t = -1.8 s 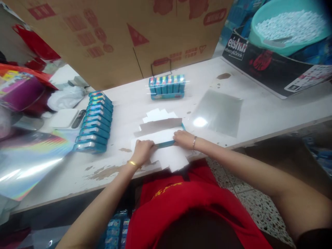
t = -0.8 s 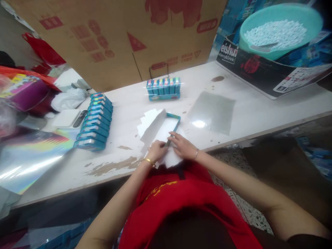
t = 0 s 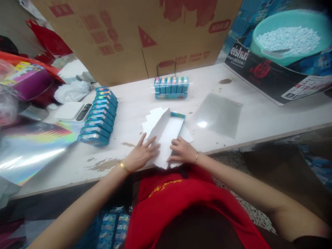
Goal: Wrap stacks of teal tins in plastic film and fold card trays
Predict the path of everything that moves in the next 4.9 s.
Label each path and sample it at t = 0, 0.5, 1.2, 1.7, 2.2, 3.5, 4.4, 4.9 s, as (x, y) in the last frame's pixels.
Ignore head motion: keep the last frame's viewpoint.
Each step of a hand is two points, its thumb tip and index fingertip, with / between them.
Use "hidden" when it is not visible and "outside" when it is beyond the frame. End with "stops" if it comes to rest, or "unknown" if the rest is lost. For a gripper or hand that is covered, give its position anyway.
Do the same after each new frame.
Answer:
teal and white card tray: (167, 135) (167, 134) (165, 137) (164, 131) (164, 131) (162, 135) (154, 146) (159, 148)
left hand: (150, 155)/(161, 154) (158, 164)/(173, 159) (154, 155)/(158, 155) (164, 152)/(170, 144) (168, 147)/(158, 136) (178, 155)/(181, 156) (154, 156)/(158, 158) (167, 148)/(164, 151)
right hand: (168, 162)/(173, 152) (172, 160)/(175, 153) (173, 154)/(170, 150) (175, 157)/(171, 150) (173, 144)/(172, 135) unknown

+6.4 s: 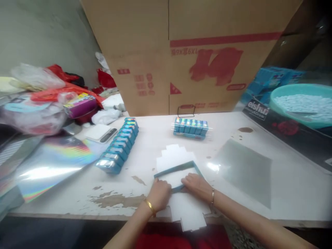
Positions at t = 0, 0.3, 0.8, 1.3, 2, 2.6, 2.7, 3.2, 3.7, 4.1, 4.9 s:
teal and white card tray: (177, 177) (174, 173) (170, 175) stops
stack of three teal tins: (112, 160) (112, 160) (112, 160) (114, 163) (125, 154) (169, 160) (170, 158) (167, 154) stops
stack of three teal tins: (121, 143) (121, 143) (121, 143) (121, 143) (121, 143) (121, 143) (121, 143) (121, 143) (125, 142) (123, 150) (177, 186)
left hand: (170, 191)/(168, 196) (179, 195)/(178, 175) (106, 172)/(111, 153) (109, 174)/(114, 153) (130, 166)/(118, 138) (169, 170)/(172, 146) (172, 169)/(173, 145) (118, 155)/(125, 134) (125, 152)/(125, 133) (125, 154)/(119, 135) (165, 198)/(170, 166)
right hand: (181, 188)/(185, 186) (191, 177)/(189, 163) (176, 185)/(187, 168) (176, 183)/(182, 168) (179, 185)/(178, 167) (180, 188)/(180, 167) (181, 187)/(180, 167) (179, 187)/(177, 169) (178, 188)/(176, 168) (178, 188)/(176, 167) (180, 185)/(175, 170)

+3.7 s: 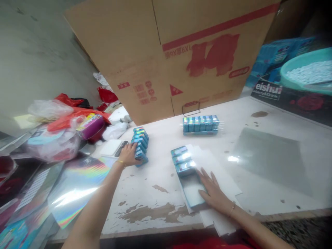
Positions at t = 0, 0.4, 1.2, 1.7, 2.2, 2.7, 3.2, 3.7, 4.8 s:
stack of three teal tins: (139, 152) (139, 161) (209, 193) (211, 187) stops
clear plastic film sleeve: (267, 158) (267, 158) (267, 158) (267, 158) (267, 158) (267, 158) (266, 151) (270, 161) (246, 166)
left hand: (141, 162)/(137, 143) (142, 165)/(133, 147) (193, 204)/(191, 170) (204, 196)/(198, 170) (207, 200)/(211, 174) (193, 195)/(205, 173) (267, 225)/(278, 205) (263, 167)/(256, 171) (252, 183)/(254, 197)
right hand: (204, 190)/(197, 170) (203, 190)/(195, 169) (205, 187)/(196, 172) (207, 190)/(197, 175) (211, 191)/(204, 171) (239, 172)/(236, 159) (259, 158)/(259, 162) (256, 162)/(259, 167) (254, 178)/(244, 175)

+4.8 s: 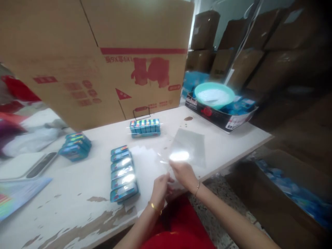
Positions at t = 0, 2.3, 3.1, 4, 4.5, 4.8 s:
teal and white card tray: (124, 176) hidden (132, 204) (137, 197) stops
stack of three teal tins: (121, 160) hidden (141, 177) (145, 174) stops
stack of three teal tins: (124, 185) hidden (126, 225) (131, 216) stops
clear plastic film sleeve: (170, 158) (155, 162) (150, 157) (150, 149) stops
right hand: (173, 165)/(169, 165) (153, 178)/(145, 173) (151, 166)/(146, 165) (158, 167)/(152, 161) (159, 162)/(159, 166) (158, 170)/(158, 175)

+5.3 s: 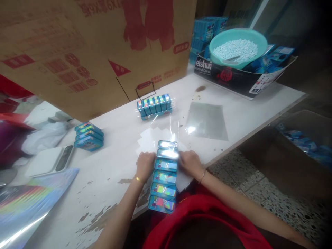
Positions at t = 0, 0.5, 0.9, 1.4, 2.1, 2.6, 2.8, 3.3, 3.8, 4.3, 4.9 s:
teal and white card tray: (164, 176) (158, 188) (144, 167) (144, 166) (146, 165) (149, 162) (149, 159) (150, 107) (150, 99) (155, 101) (155, 101)
stack of three teal tins: (167, 155) (150, 165) (130, 160) (131, 160) (128, 165) (133, 164) (134, 161) (134, 104) (138, 95) (143, 96) (143, 96)
stack of three teal tins: (163, 191) (164, 201) (157, 171) (158, 170) (159, 164) (162, 156) (163, 153) (164, 97) (159, 91) (164, 91) (164, 91)
clear plastic film sleeve: (165, 138) (157, 182) (144, 166) (144, 165) (145, 164) (148, 159) (149, 157) (149, 100) (149, 92) (153, 93) (153, 93)
teal and white card tray: (166, 158) (166, 158) (166, 158) (166, 158) (166, 158) (166, 158) (166, 158) (166, 158) (166, 158) (166, 158) (173, 164)
left hand: (155, 157)/(154, 162) (156, 217)/(158, 222) (164, 194)/(164, 201) (117, 160)/(114, 158) (112, 161)/(112, 167) (116, 162)/(116, 166) (116, 160)/(116, 165) (115, 94)/(112, 101) unknown
right hand: (179, 158)/(181, 160) (184, 198)/(187, 200) (174, 169)/(176, 172) (171, 170)/(174, 176) (171, 155)/(170, 160) (174, 144)/(174, 149) (175, 142)/(174, 147) (176, 79)/(178, 83) (166, 71)/(168, 75) (194, 189)/(176, 165) (191, 175)/(181, 167)

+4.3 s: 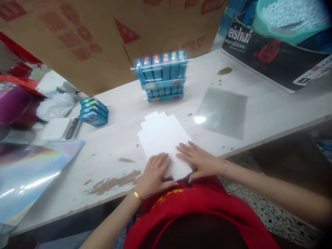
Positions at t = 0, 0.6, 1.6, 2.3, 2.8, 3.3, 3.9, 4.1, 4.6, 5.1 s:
teal and white card tray: (165, 144) (166, 144) (165, 140) (166, 141) (166, 142) (165, 144) (166, 145) (168, 143) (167, 140) (165, 135)
left hand: (175, 181)/(173, 160) (171, 166)/(171, 171) (173, 163)/(171, 154) (167, 187)/(163, 165) (166, 180)/(168, 173) (156, 183)/(159, 181) (161, 177)/(163, 178) (167, 172)/(165, 175) (175, 182)/(175, 166) (167, 159)/(167, 149)
right hand: (189, 182)/(175, 156) (189, 169)/(180, 158) (179, 159)/(176, 151) (199, 171)/(193, 151) (196, 172)/(189, 152) (193, 167)/(186, 166) (191, 169)/(187, 169) (192, 166)/(186, 166) (191, 169)/(181, 161) (185, 157)/(173, 153)

